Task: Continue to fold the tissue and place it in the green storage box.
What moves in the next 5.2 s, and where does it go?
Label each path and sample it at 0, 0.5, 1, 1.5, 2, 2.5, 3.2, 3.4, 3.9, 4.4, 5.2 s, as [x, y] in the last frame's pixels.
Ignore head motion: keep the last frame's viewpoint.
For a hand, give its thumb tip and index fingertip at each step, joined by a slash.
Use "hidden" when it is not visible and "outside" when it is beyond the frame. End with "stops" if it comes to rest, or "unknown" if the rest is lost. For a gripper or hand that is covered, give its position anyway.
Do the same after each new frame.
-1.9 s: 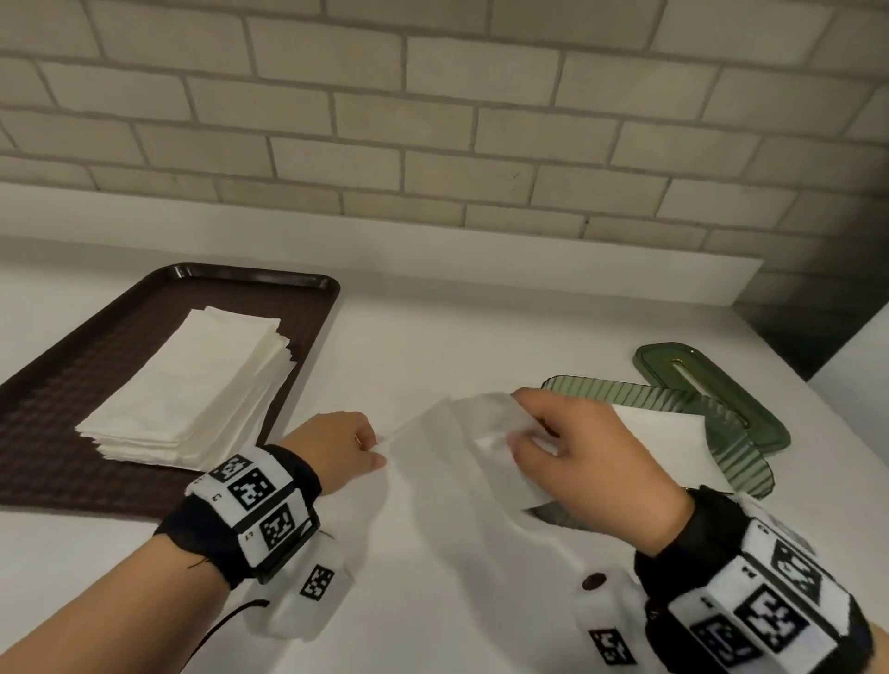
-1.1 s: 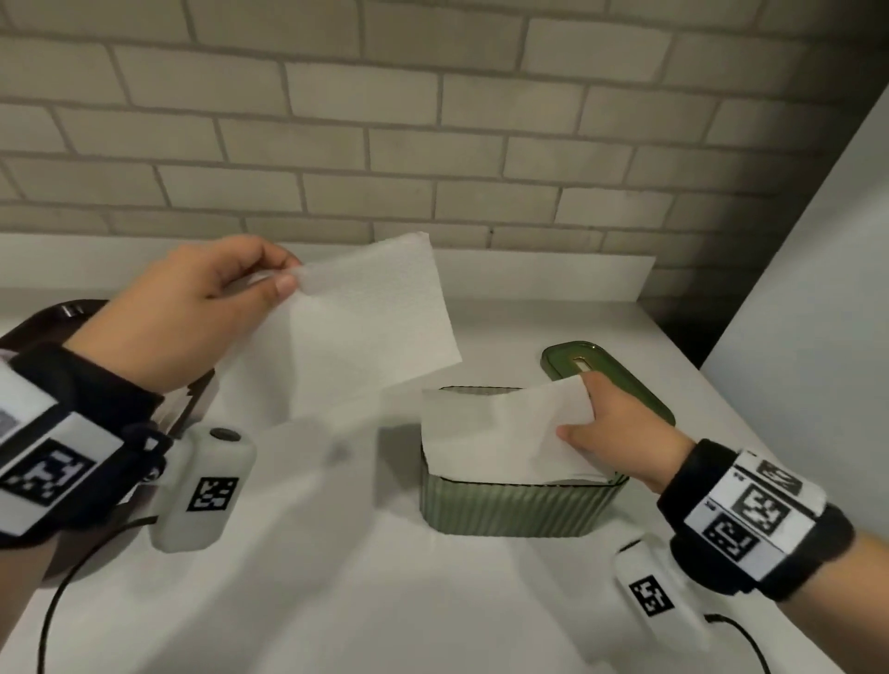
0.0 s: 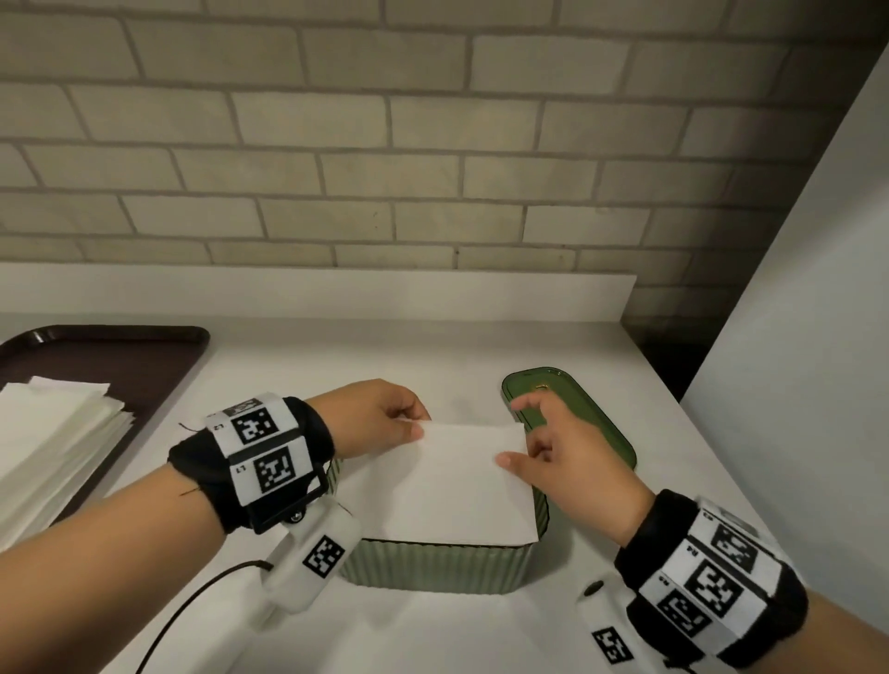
white folded tissue: [439, 484] [437, 494] [428, 518] [418, 506] [425, 505] [415, 493] [415, 493] [415, 493] [415, 493] [415, 493] hidden
white folded tissue: hidden hidden hidden hidden hidden [193, 653] [193, 653] [193, 653] [197, 623] [201, 561] [386, 462]
left hand: [424, 426]/[429, 431] [383, 519]/[413, 458] [369, 518]/[422, 479] [382, 462]/[389, 453] [350, 515]/[377, 474] [306, 438]/[317, 418] [34, 642]/[44, 601] [29, 643]/[39, 600] [83, 623]/[80, 555] [45, 553]/[72, 544] [300, 491]/[237, 389]
right hand: [496, 449]/[507, 403] [474, 476]/[473, 413] [466, 538]/[415, 488] [477, 523]/[486, 510] [483, 522]/[506, 537] [468, 488]/[412, 493] [140, 640]/[199, 570] outside/[213, 564] outside/[164, 627] [154, 641]/[200, 530] [446, 505]/[455, 431]

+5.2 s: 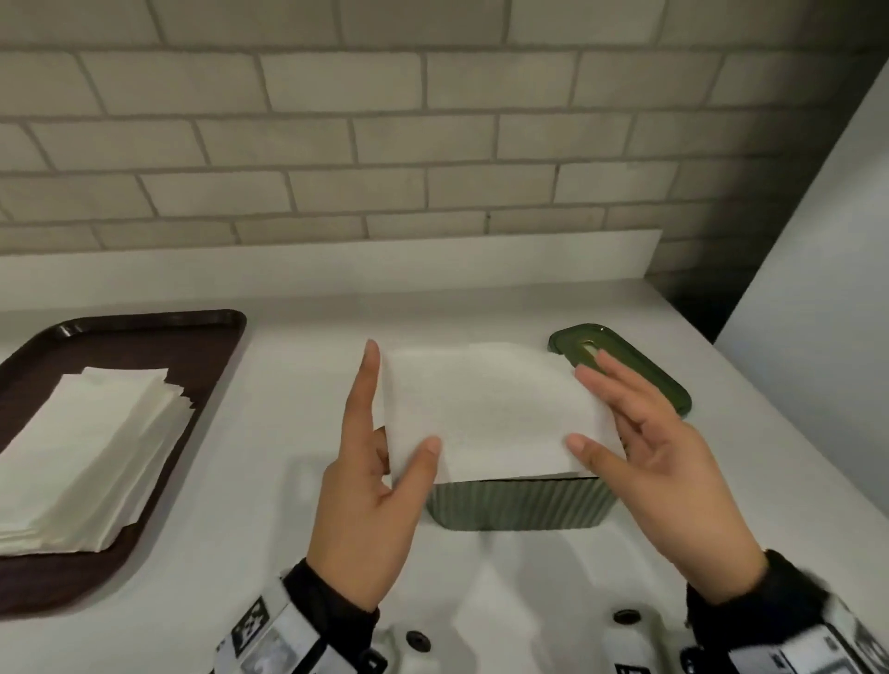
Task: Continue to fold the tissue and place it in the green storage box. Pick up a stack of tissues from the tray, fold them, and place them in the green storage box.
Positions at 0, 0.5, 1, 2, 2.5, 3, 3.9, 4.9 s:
white folded tissue: [489, 413] [529, 427] [525, 442] [520, 439] [517, 451] [515, 452] [495, 447] [495, 447]
left hand: [435, 440]/[382, 342] [486, 425]/[486, 370] [481, 429]/[484, 381] [525, 434]/[512, 428] [494, 474]/[520, 451] [500, 441]/[483, 435] [338, 386]/[350, 337] [44, 530]/[0, 480]
right hand: [569, 443]/[572, 373] [608, 422]/[593, 377] [601, 436]/[574, 419] [545, 443]/[546, 478] [565, 459]/[561, 478] [552, 442]/[588, 449] [500, 375]/[477, 359] [83, 393]/[138, 374]

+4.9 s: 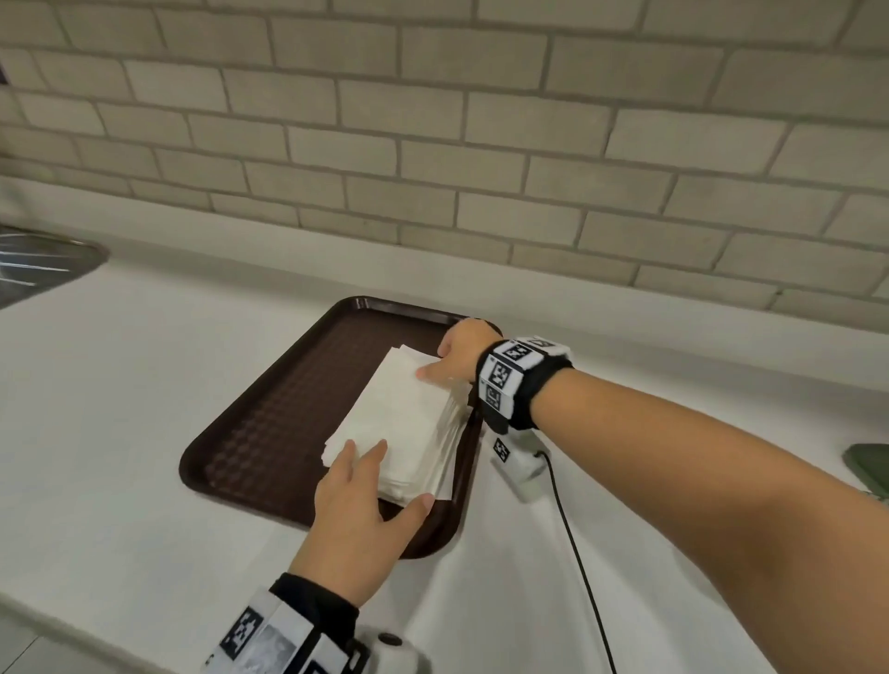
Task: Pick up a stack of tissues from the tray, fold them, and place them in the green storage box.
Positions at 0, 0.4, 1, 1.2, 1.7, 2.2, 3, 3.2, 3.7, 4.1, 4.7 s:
stack of white tissues: [393, 417] [393, 419] [392, 416] [392, 413] [395, 397] [443, 402] [692, 655] outside outside outside outside
left hand: [429, 489]/[385, 429] [426, 491]/[385, 435] [425, 489]/[386, 434] [422, 490]/[385, 435] [378, 459]/[316, 414] [409, 406]/[415, 400] outside/[707, 594] outside/[676, 613] outside outside/[773, 617] outside/[749, 641]
right hand: [417, 370]/[444, 363] [392, 393]/[427, 375] [386, 394]/[421, 373] [400, 386]/[425, 357] [405, 352]/[416, 345] [485, 359]/[466, 360] outside/[803, 662] outside outside outside outside/[735, 631]

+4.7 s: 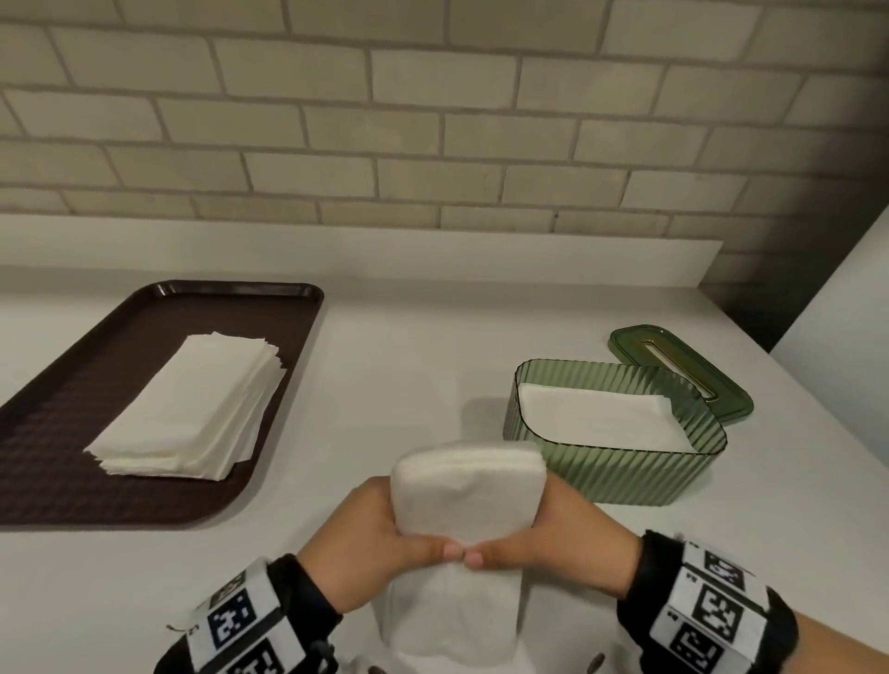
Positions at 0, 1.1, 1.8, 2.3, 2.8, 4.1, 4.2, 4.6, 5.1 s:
stack of white tissues: [461, 542] [463, 519] [469, 510] [486, 487] [593, 407] [599, 428] [599, 426] [596, 414] [596, 414]
left hand: [467, 561]/[464, 496] [418, 537]/[414, 492] [430, 554]/[417, 482] [450, 481]/[453, 460] [530, 389]/[506, 342] [551, 421]/[573, 387] [564, 421]/[579, 386] [458, 373]/[471, 369] [203, 404]/[204, 388]
right hand: [471, 561]/[452, 491] [507, 547]/[521, 536] [521, 552]/[512, 512] [534, 507]/[515, 467] [666, 405]/[675, 357] [676, 442]/[628, 420] [681, 434]/[622, 417] [619, 399]/[592, 376] [346, 356]/[337, 358]

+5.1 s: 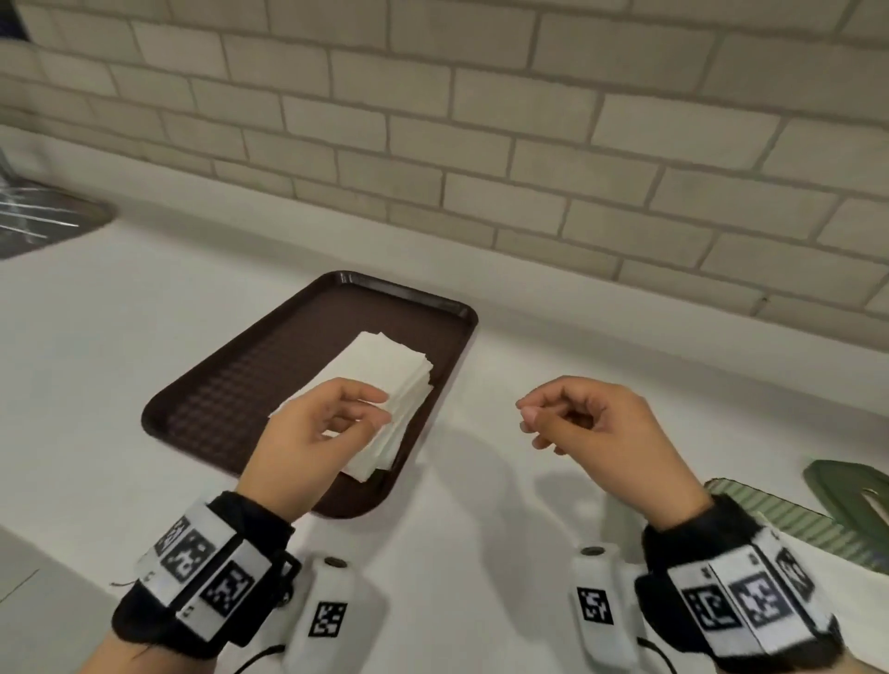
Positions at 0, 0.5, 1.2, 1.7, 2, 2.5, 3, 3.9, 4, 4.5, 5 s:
stack of white tissues: [368, 378] [351, 393] [350, 393] [347, 380] [425, 438] [584, 614] [612, 654] [682, 655] [660, 656] outside outside
left hand: [383, 419]/[389, 405] [304, 420]/[286, 383] [319, 439]/[306, 400] [325, 418]/[275, 361] [385, 483]/[384, 417] [537, 629]/[529, 596] outside/[588, 638] outside/[640, 618] outside/[629, 622] outside/[619, 654] outside/[719, 630]
right hand: [526, 415]/[518, 416] [394, 348]/[398, 334] [369, 363]/[377, 340] [387, 347]/[381, 328] [476, 436]/[479, 413] [659, 660]/[681, 655] outside outside/[734, 659] outside/[712, 662] outside outside/[787, 601]

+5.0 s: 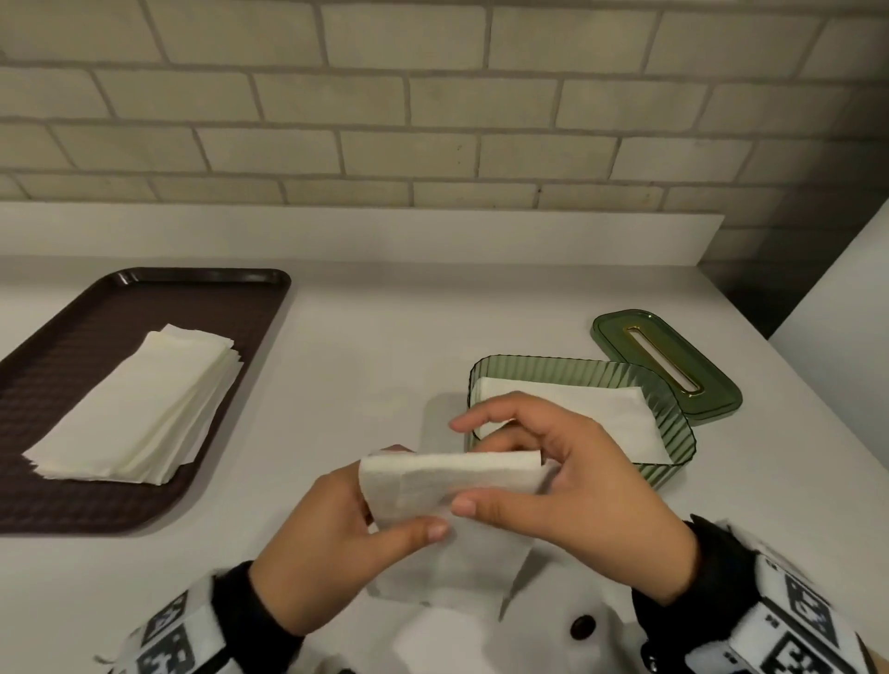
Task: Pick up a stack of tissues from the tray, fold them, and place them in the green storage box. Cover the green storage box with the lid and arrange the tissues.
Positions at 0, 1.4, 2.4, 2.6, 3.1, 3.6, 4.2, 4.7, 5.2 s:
stack of white tissues: [447, 525] [412, 487] [570, 414] [571, 415] [578, 415] stops
green slotted lid: [667, 364] [667, 364] [667, 364] [667, 364] [667, 364] [667, 364] [657, 361] [651, 364] [665, 314]
left hand: [454, 535]/[449, 483] [426, 513]/[434, 464] [483, 393]/[478, 369] [494, 396]/[491, 375] [544, 411]/[530, 357] [540, 438]/[554, 371] [465, 419]/[476, 377] [414, 476]/[426, 453] [324, 487]/[328, 462]
right hand: [453, 512]/[456, 438] [432, 553]/[419, 507] [650, 395]/[672, 353] [633, 389]/[646, 351] [633, 423]/[614, 341] [641, 413]/[609, 369] [643, 398]/[670, 332] [629, 387]/[672, 329] [662, 351]/[657, 275]

